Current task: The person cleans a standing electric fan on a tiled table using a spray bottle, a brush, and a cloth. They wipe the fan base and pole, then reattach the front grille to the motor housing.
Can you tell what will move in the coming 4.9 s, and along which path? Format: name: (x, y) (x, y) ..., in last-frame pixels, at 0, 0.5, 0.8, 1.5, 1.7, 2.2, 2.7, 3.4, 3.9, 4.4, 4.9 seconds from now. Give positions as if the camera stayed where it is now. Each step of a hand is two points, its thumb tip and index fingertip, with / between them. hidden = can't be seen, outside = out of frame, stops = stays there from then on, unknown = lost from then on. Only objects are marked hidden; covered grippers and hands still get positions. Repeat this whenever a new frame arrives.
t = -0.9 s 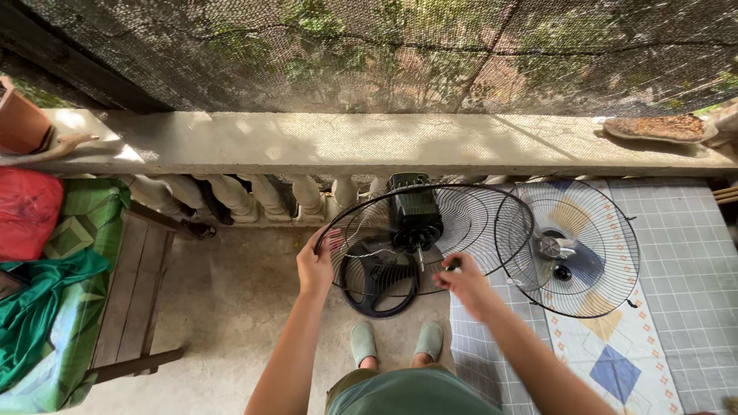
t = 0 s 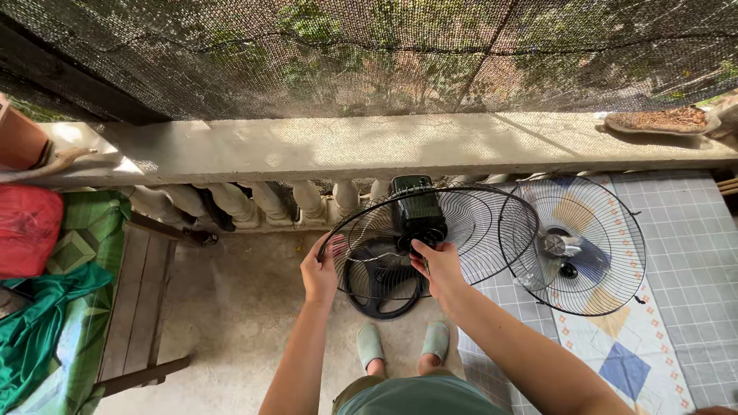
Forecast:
right hand: (414, 243)/(421, 244) (410, 243)/(429, 242) (411, 241)/(430, 242) (408, 244)/(434, 239) (407, 248)/(433, 240) (411, 245)/(434, 243) (407, 250)/(431, 246) (414, 254)/(418, 239) (439, 241)/(424, 248) (450, 282)/(445, 262) (448, 275)/(445, 257)

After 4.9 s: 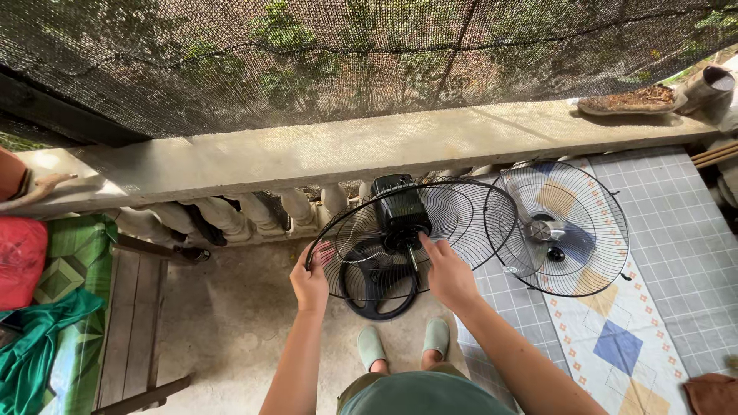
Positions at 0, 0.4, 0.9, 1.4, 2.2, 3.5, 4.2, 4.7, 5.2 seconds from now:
left hand: (317, 254)/(317, 244) (316, 252)/(315, 242) (315, 251)/(318, 241) (318, 255)/(319, 245) (318, 254)/(320, 243) (334, 247)/(332, 229) (336, 248)/(334, 231) (333, 248)/(331, 232) (330, 246)/(332, 231)
right hand: (435, 269)/(430, 252) (433, 265)/(429, 261) (418, 255)/(423, 240) (409, 246)/(413, 237) (410, 232)/(418, 247) (393, 246)/(415, 251) (398, 247)/(415, 254) (405, 240)/(420, 247) (442, 255)/(447, 225)

